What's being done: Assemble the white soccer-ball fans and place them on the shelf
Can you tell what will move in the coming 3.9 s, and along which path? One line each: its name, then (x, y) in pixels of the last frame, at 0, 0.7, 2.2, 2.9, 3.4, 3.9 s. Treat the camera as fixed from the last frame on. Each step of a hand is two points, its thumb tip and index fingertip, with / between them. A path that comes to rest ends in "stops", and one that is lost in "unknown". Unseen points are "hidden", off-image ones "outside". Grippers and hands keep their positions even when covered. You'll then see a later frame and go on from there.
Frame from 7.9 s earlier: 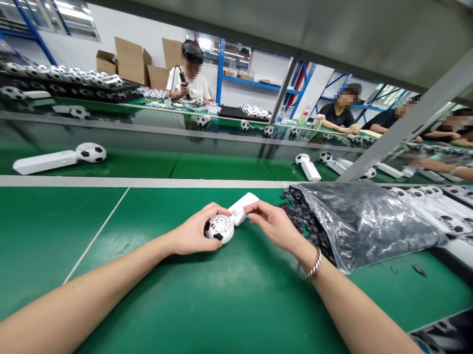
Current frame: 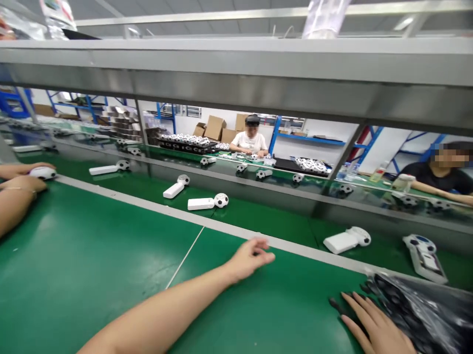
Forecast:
white soccer-ball fan: (208, 203) (235, 198) (264, 211) (288, 215) (364, 233) (364, 233)
white soccer-ball fan: (177, 186) (177, 186) (177, 186) (177, 186) (230, 196) (235, 210)
left hand: (268, 252)/(264, 241) (235, 200)/(235, 208) (257, 229)/(255, 216) (280, 238)/(277, 222) (240, 200)/(235, 196) (240, 214)/(242, 210)
right hand: (346, 322)/(341, 297) (344, 330)/(342, 302) (349, 335)/(345, 307) (349, 331)/(343, 303) unknown

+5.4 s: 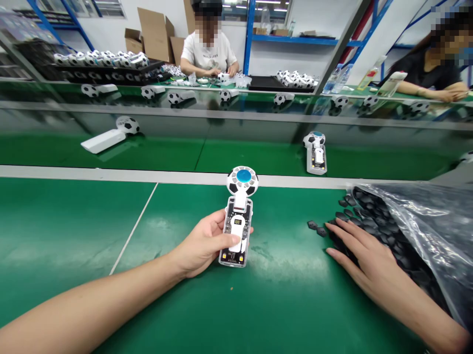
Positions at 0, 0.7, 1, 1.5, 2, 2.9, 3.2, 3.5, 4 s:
white soccer-ball fan: (239, 216) (183, 126) (197, 122) stops
white soccer-ball fan: (111, 135) (111, 135) (111, 135) (169, 137) (269, 239) (267, 247) stops
left hand: (242, 238)/(246, 216) (208, 140)/(209, 143) (182, 142)/(168, 131) (175, 144)/(182, 154) (263, 264)/(275, 241) (272, 274)/(269, 246) (277, 278)/(272, 247) stops

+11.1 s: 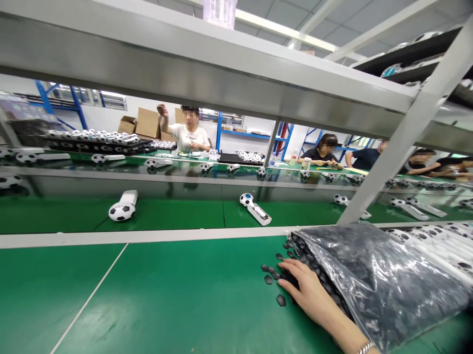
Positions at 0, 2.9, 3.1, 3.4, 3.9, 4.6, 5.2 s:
small black pentagon piece: hidden hidden hidden (266, 293) (255, 312) (255, 319) (256, 320)
right hand: (282, 279)/(279, 266) (284, 283)/(274, 271) (281, 284)/(270, 277) (272, 299)/(262, 293) (263, 314)/(254, 310) (263, 318)/(254, 320) (263, 327)/(254, 319)

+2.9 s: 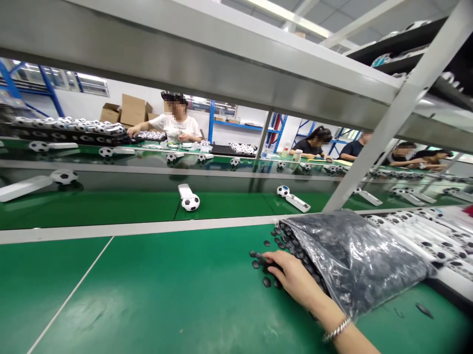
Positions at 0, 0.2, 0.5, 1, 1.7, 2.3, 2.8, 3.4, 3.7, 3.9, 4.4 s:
white soccer-ball fan: (37, 184) (37, 184) (37, 184) (37, 184) (37, 184) (37, 184) (37, 184) (37, 184) (37, 184) (150, 181) (186, 197)
small black pentagon piece: hidden hidden (252, 275) (241, 292) (242, 298) (243, 299) (244, 296) (245, 292) hidden hidden hidden
right hand: (270, 265)/(261, 255) (267, 267)/(257, 260) (257, 280)/(249, 275) (249, 293)/(241, 291) (248, 297)/(241, 299) (249, 305)/(241, 298) (250, 301)/(244, 297) (250, 297)/(242, 293) unknown

